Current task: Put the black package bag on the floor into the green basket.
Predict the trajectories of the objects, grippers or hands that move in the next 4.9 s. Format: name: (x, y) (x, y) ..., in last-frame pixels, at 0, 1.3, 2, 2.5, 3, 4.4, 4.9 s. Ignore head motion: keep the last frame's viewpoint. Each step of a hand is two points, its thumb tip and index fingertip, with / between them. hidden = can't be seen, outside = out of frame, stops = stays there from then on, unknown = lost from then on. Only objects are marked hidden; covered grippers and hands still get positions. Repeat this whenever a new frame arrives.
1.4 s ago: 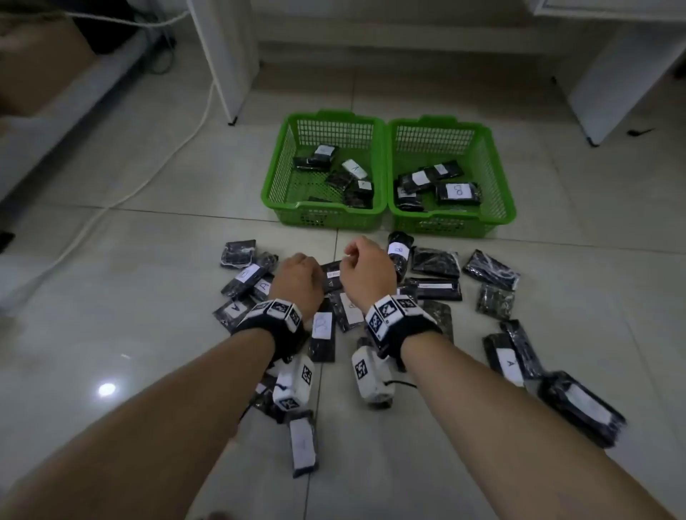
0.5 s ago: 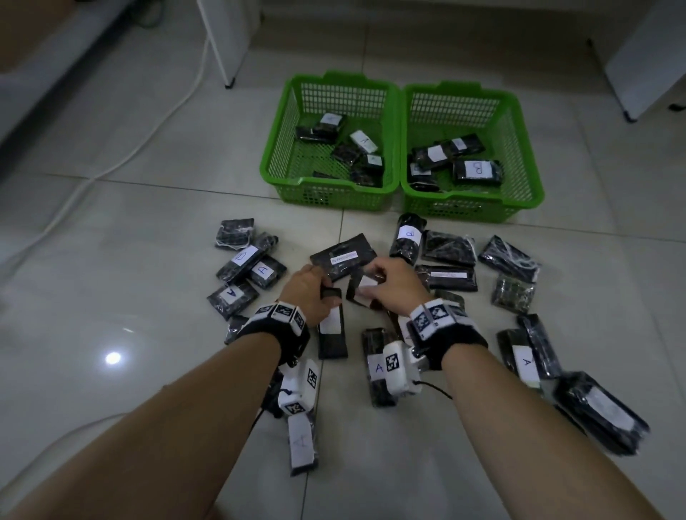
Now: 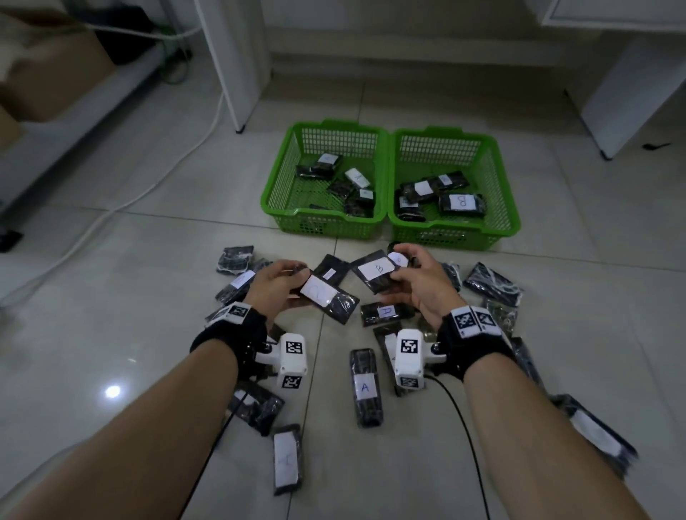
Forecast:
black package with white label: (327, 296) (423, 213) (423, 213) (423, 213) hidden hidden hidden
small black package labelled B: (376, 270) (466, 218) (468, 220) (468, 220) hidden hidden hidden
thick black package labelled B: (398, 255) (398, 255) (398, 263) (383, 249) (409, 207) (422, 214) (422, 214)
shiny black package labelled B: (451, 274) (451, 274) (428, 273) (434, 267) (469, 228) (472, 218) (472, 218)
slim black package with red A: (429, 299) (429, 299) (429, 299) (429, 299) (429, 299) (435, 298) (424, 240)
shiny black package labelled A: (493, 284) (493, 284) (493, 284) (493, 284) (493, 284) (492, 271) (489, 260)
left hand: (304, 274)/(305, 270) (418, 213)/(416, 220) (400, 279)/(381, 278) (360, 243)/(381, 255) (404, 224)/(394, 201) (428, 308)/(430, 292) (407, 256)/(421, 244)
right hand: (394, 279)/(390, 260) (472, 216)/(463, 230) (436, 290)/(437, 264) (455, 257)/(444, 264) (489, 237)/(491, 222) (494, 281)/(494, 278) (501, 267)/(485, 259)

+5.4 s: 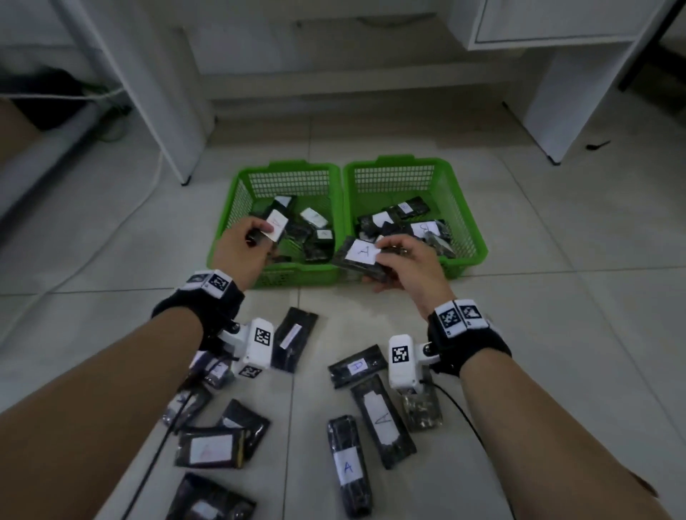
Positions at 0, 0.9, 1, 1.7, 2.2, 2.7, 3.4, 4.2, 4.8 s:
slim black package with red A: (272, 226) (243, 256) stops
shiny black package labelled A: (363, 257) (301, 252) (300, 250) (307, 249) stops
long shiny package labelled B: hidden hidden hidden (213, 342) (208, 359) (219, 316) (234, 267) (354, 220) (387, 234)
flat black package with thin label: (293, 338) (293, 338) (293, 338) (285, 341) (283, 364) (290, 325) (317, 276) hidden hidden
left hand: (268, 243)/(272, 234) (254, 260)/(254, 263) (257, 259)/(255, 260) (206, 370)/(201, 337) (194, 394)/(188, 360) (224, 345)/(201, 316) (234, 289)/(225, 260) (355, 229)/(337, 216) (374, 245)/(375, 234)
right hand: (379, 260)/(377, 251) (303, 264)/(303, 250) (297, 267)/(297, 250) (290, 364)/(269, 335) (283, 385)/(277, 347) (289, 347)/(294, 327) (330, 289)/(326, 276) (407, 280)/(407, 263) (403, 270)/(404, 240)

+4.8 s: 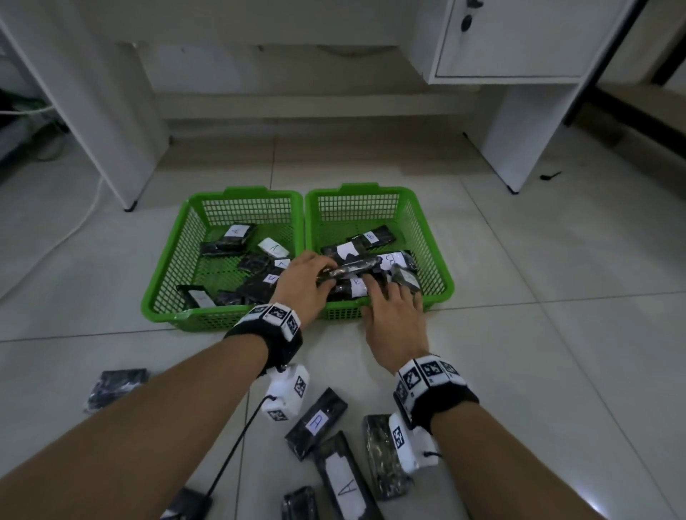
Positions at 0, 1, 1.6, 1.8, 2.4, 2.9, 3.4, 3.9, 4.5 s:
long shiny package labelled B: (349, 269) (374, 264) (364, 267) stops
small dark package labelled A: (100, 497) (100, 497) (100, 497) (98, 505) (117, 401) (192, 300) (186, 294) stops
small square package labelled A: (168, 433) (168, 433) (168, 433) (164, 437) (187, 366) (238, 279) (232, 284) (226, 288) (226, 288)
small square package labelled B: (117, 388) (117, 388) (117, 388) (117, 388) (117, 388) (117, 388) (117, 388) (82, 406) (76, 405)
flat black package with A and thin label: (177, 511) (177, 511) (177, 511) (177, 511) (177, 511) (177, 511) (177, 511) (177, 511) (170, 427)
left hand: (335, 282)/(336, 270) (360, 295)/(370, 277) (113, 410)/(110, 413) (85, 504)/(86, 480) (111, 392)/(99, 391) (177, 295)/(182, 294) (116, 342)/(128, 320) (82, 412)/(74, 397) (120, 443)/(82, 372)
right hand: (368, 309)/(368, 276) (393, 313)/(383, 300) (203, 413)/(193, 409) (159, 441)/(151, 422) (191, 365)/(176, 364) (221, 291)/(236, 273) (183, 293)/(201, 283) outside/(145, 463) (173, 430)/(178, 418)

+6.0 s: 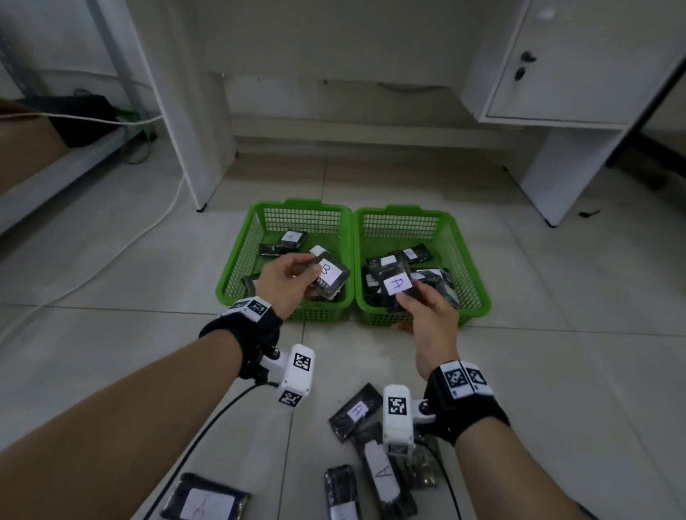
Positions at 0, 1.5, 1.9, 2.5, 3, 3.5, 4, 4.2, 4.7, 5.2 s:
small square package labelled B: (328, 274) (368, 287) hidden hidden hidden hidden hidden hidden hidden hidden
flat black package with A and thin label: (396, 283) (293, 284) (292, 282) (292, 282) (292, 282) hidden hidden hidden hidden hidden
long flat package with red A: outside outside outside (138, 476) (184, 316) (249, 265) (314, 263) (319, 250) (319, 268) (315, 276)
wide black package labelled B: outside outside outside (209, 416) (283, 331) (308, 296) (406, 264) (412, 255) (402, 257) (406, 261)
left hand: (317, 271)/(315, 263) (220, 364)/(226, 340) outside (112, 519)/(100, 497) (173, 364)/(157, 348) (245, 298)/(234, 262) (312, 282)/(312, 263) (317, 268)/(318, 250) (326, 284)/(317, 278) (196, 508)/(219, 456)
right hand: (399, 299)/(406, 283) (270, 316)/(274, 312) outside (182, 405)/(177, 431) (277, 339)/(256, 333) (310, 320)/(315, 296) (402, 280)/(422, 259) (401, 263)/(421, 247) (387, 276)/(393, 261) (302, 471)/(275, 455)

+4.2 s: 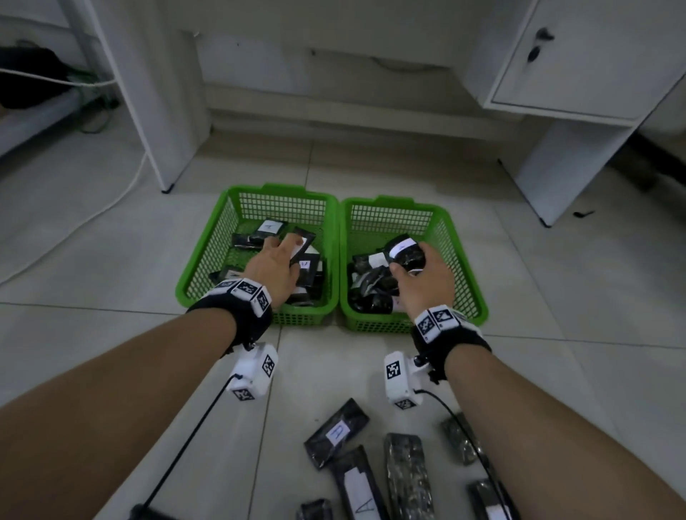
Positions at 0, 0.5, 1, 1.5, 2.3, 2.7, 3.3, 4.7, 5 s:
long flat package with red A: (300, 244) (300, 267) (294, 275) (294, 275) (294, 275) hidden hidden hidden hidden
yellow-edged black package with red A: outside outside outside outside (303, 332) (292, 265) (242, 287) hidden hidden
long black package with blue A: (315, 510) (315, 510) (315, 510) outside (364, 359) (370, 274) (293, 271) (305, 272) (305, 272)
slim black package with small A label: (337, 433) (337, 433) (337, 433) (337, 433) (337, 433) (337, 433) (337, 433) (332, 409) (315, 384)
mottled dark package labelled A: (408, 476) (408, 476) (408, 476) (408, 476) (408, 476) (408, 476) (408, 476) (402, 440) (401, 406)
left hand: (297, 266)/(300, 245) (307, 286)/(297, 278) outside/(171, 493) outside (310, 372)/(284, 346) (291, 290)/(271, 269) (242, 298)/(226, 298) (325, 427)/(310, 422) (313, 398)/(318, 397)
right hand: (394, 264)/(416, 247) (378, 279)/(384, 261) (270, 516)/(239, 494) outside (379, 400)/(388, 365) (374, 297)/(379, 280) (291, 300)/(296, 286) (393, 445)/(395, 423) (380, 422)/(395, 399)

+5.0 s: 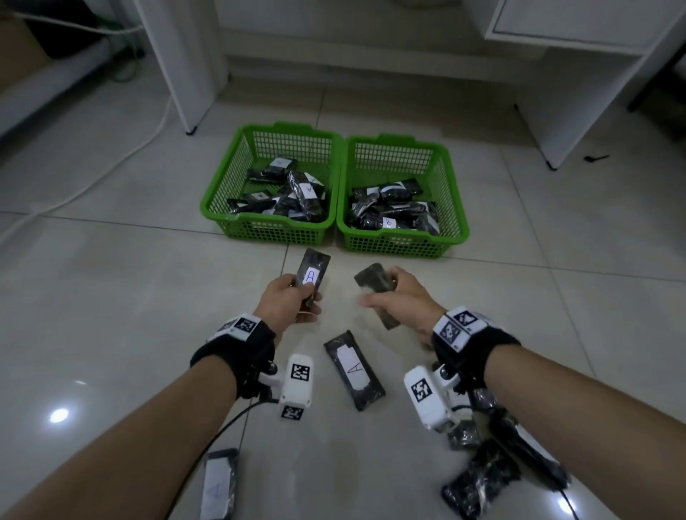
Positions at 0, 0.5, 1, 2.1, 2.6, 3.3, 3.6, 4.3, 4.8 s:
slim black package with small A label: (311, 277) (322, 257) (266, 207) (250, 202) (250, 202) (250, 202) (250, 202) hidden hidden
mottled dark package labelled A: (378, 293) (353, 292) (349, 227) (295, 205) (295, 205) (295, 205) (295, 205) hidden hidden
black package with large faint A label: (219, 485) (219, 485) (219, 485) (219, 485) (215, 496) (299, 329) (306, 271) (240, 194) (267, 200)
long black package with large A label: (355, 370) (355, 370) (355, 370) (355, 370) (355, 376) (355, 320) (357, 273) (271, 180) (300, 185)
left hand: (309, 286)/(313, 288) (338, 274)/(332, 275) (272, 220)/(271, 227) (259, 251)/(254, 247) (241, 489)/(202, 465) (301, 315)/(300, 305) (293, 267)/(297, 249) (230, 195)/(236, 190) (255, 195)/(258, 190)
right hand: (359, 302)/(374, 289) (343, 325)/(361, 272) (333, 243)/(348, 224) (302, 289)/(299, 273) (301, 357)/(320, 320) (361, 321)/(353, 314) (371, 296)/(366, 267) (284, 194)/(281, 184) (307, 198)/(313, 190)

